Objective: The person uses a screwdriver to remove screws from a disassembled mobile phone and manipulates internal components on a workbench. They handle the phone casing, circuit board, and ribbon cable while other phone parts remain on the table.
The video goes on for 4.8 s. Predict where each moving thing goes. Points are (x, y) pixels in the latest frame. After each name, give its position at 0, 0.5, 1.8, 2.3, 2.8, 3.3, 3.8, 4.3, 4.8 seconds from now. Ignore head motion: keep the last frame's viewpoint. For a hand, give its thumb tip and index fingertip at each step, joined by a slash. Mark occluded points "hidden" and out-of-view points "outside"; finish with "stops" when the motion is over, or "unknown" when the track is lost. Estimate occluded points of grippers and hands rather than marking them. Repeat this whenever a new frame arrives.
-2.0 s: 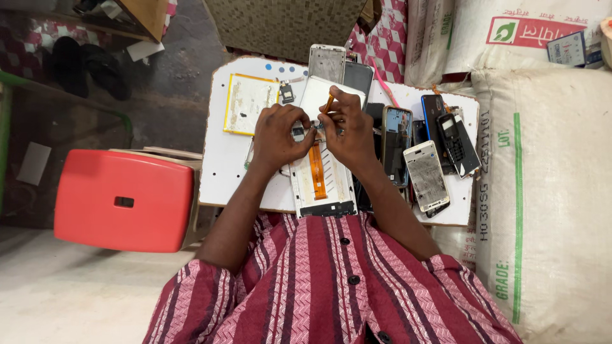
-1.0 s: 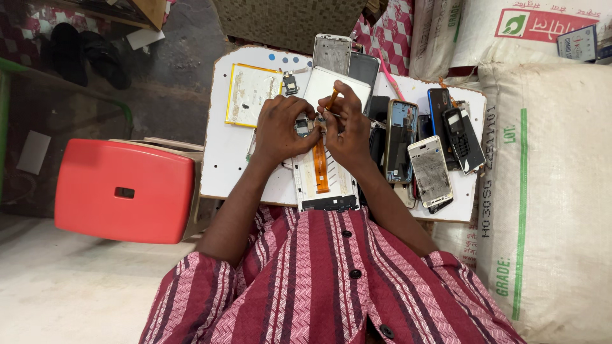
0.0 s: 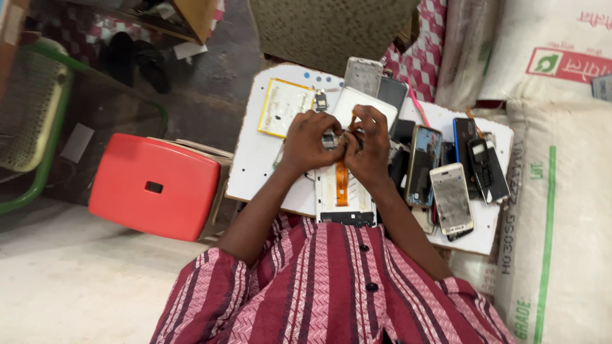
left hand: (343, 143)/(335, 133) (338, 144)/(330, 134) (343, 142)/(341, 122) (349, 133)/(351, 111) (351, 129)/(349, 120) (349, 130)/(354, 120) (350, 131)/(350, 123) stops
right hand: (350, 132)/(356, 106) (347, 133)/(359, 104) (351, 135)/(368, 103) (354, 134)/(363, 106) (353, 141)/(354, 109) stops

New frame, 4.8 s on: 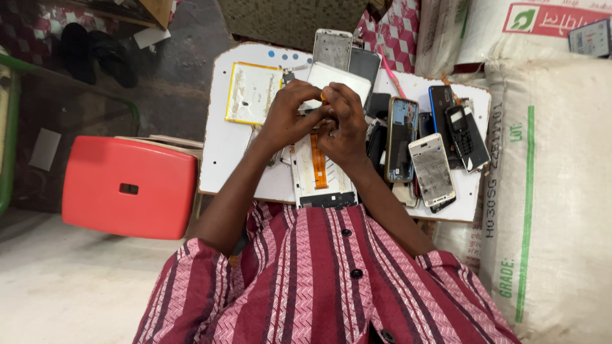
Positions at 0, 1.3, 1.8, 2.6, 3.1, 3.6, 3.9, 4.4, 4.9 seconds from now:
left hand: (328, 110)/(327, 95) (331, 107)/(328, 96) (323, 111)/(331, 100) (323, 107)/(327, 95) (323, 108)/(324, 96) (323, 104)/(323, 96) (327, 103)/(318, 95) (323, 98)/(330, 86) (328, 102)/(330, 87)

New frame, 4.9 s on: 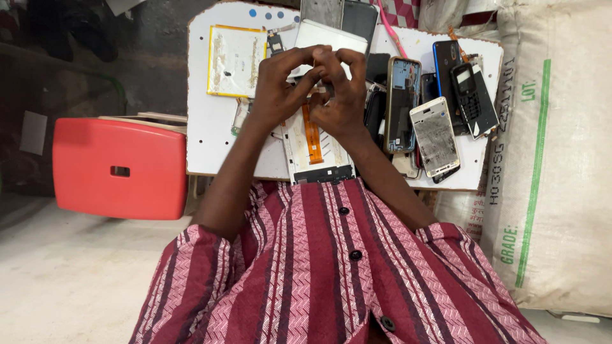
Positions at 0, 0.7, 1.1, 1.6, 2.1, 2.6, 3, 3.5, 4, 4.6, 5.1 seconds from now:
orange precision screwdriver: (316, 69) (320, 74) (333, 69) (340, 67) (340, 74) (341, 104) (339, 86) (336, 82) (339, 90) (320, 79) (334, 92)
left hand: (321, 70)/(323, 52) (319, 78)/(308, 66) (314, 89)/(309, 70) (310, 86)/(308, 69) (307, 87)/(307, 70) (307, 87)/(307, 69) (308, 89)/(307, 71) (307, 91)/(308, 74) (303, 91)/(306, 78) stops
right hand: (324, 87)/(320, 51) (322, 84)/(328, 55) (322, 77)/(347, 57) (327, 76)/(355, 55) (325, 75)/(353, 61) (326, 97)/(327, 90) (327, 89)/(331, 81) (326, 87)/(326, 80) (322, 86)/(323, 79) (327, 77)/(321, 74) (328, 88)/(329, 85)

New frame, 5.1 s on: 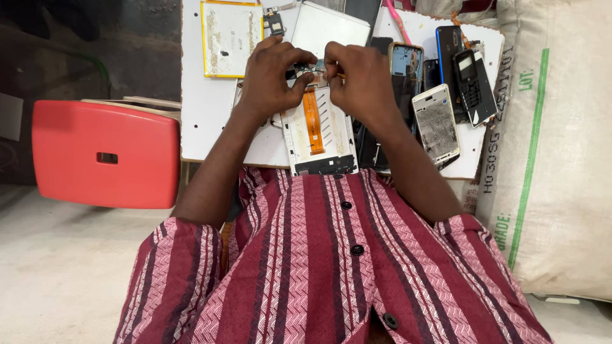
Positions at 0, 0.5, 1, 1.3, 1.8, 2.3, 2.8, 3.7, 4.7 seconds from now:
orange precision screwdriver: (338, 75) (343, 86) (345, 86) (343, 88) (344, 123) (341, 126) (343, 124) (346, 106) (361, 104)
left hand: (309, 77)/(310, 63) (309, 77)/(310, 63) (311, 76)/(311, 62) (310, 74)/(312, 52) (303, 58)/(306, 46) (297, 51)/(304, 47) (306, 69)/(310, 63) (305, 79)/(299, 55) (294, 78)/(294, 67)
right hand: (332, 71)/(333, 68) (332, 77)/(337, 74) (328, 77)/(339, 75) (327, 82)/(340, 75) (330, 120)/(337, 116) (328, 125)/(332, 118) (332, 122)/(336, 116) (343, 111)/(346, 97) (359, 111)/(361, 92)

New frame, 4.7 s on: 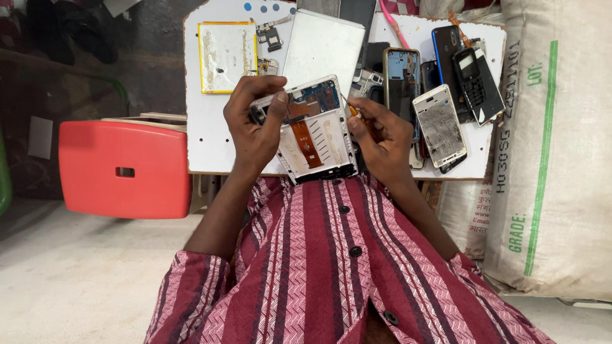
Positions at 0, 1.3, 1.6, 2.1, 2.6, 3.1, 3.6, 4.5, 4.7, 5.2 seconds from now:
orange precision screwdriver: (353, 112) (371, 150) (369, 155) (366, 156) (371, 168) (372, 170) (381, 170) (390, 168) (385, 170) (362, 172)
left hand: (283, 92)/(282, 82) (321, 78)/(307, 69) (362, 146)/(341, 113) (359, 159)/(333, 123) (356, 178)/(325, 145) (357, 186)/(323, 152) (358, 188)/(326, 147) (364, 162)/(330, 141) (358, 155)/(326, 140) (330, 145)/(291, 136)
right hand: (351, 119)/(352, 100) (358, 157)/(368, 133) (354, 157)/(362, 136) (357, 166)/(364, 144) (365, 171)/(370, 157) (366, 176)/(368, 166) (377, 171)/(370, 166) (388, 168)/(373, 160) (384, 171)/(371, 155) (361, 171)/(346, 159)

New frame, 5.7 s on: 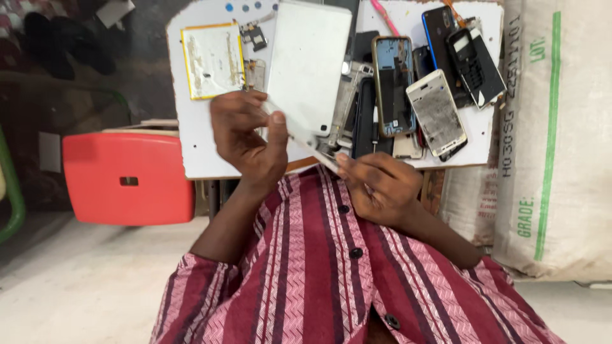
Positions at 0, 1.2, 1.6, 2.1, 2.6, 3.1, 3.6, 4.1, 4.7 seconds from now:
orange precision screwdriver: (358, 172) (324, 156) (340, 160) (339, 164) (359, 160) (364, 162) (377, 167) (372, 171) (373, 174)
white opened device chassis with circuit board and orange ribbon cable: (296, 135) (288, 120) (298, 110) (286, 124) (292, 132) (292, 135) (296, 133) (291, 138) (292, 139)
left hand: (286, 112)/(265, 117) (292, 154)/(263, 141) (312, 139)/(294, 121) (324, 158)/(297, 146) (336, 160)/(314, 151) (344, 162)/(321, 153) (349, 164)/(326, 153) stops
right hand: (340, 163)/(336, 151) (303, 174)/(306, 138) (318, 168)/(331, 149) (318, 166)/(334, 151) (351, 166)/(351, 148) (357, 161)/(351, 155) (356, 168)/(353, 158) (365, 172)/(351, 159) (368, 177)/(353, 162)

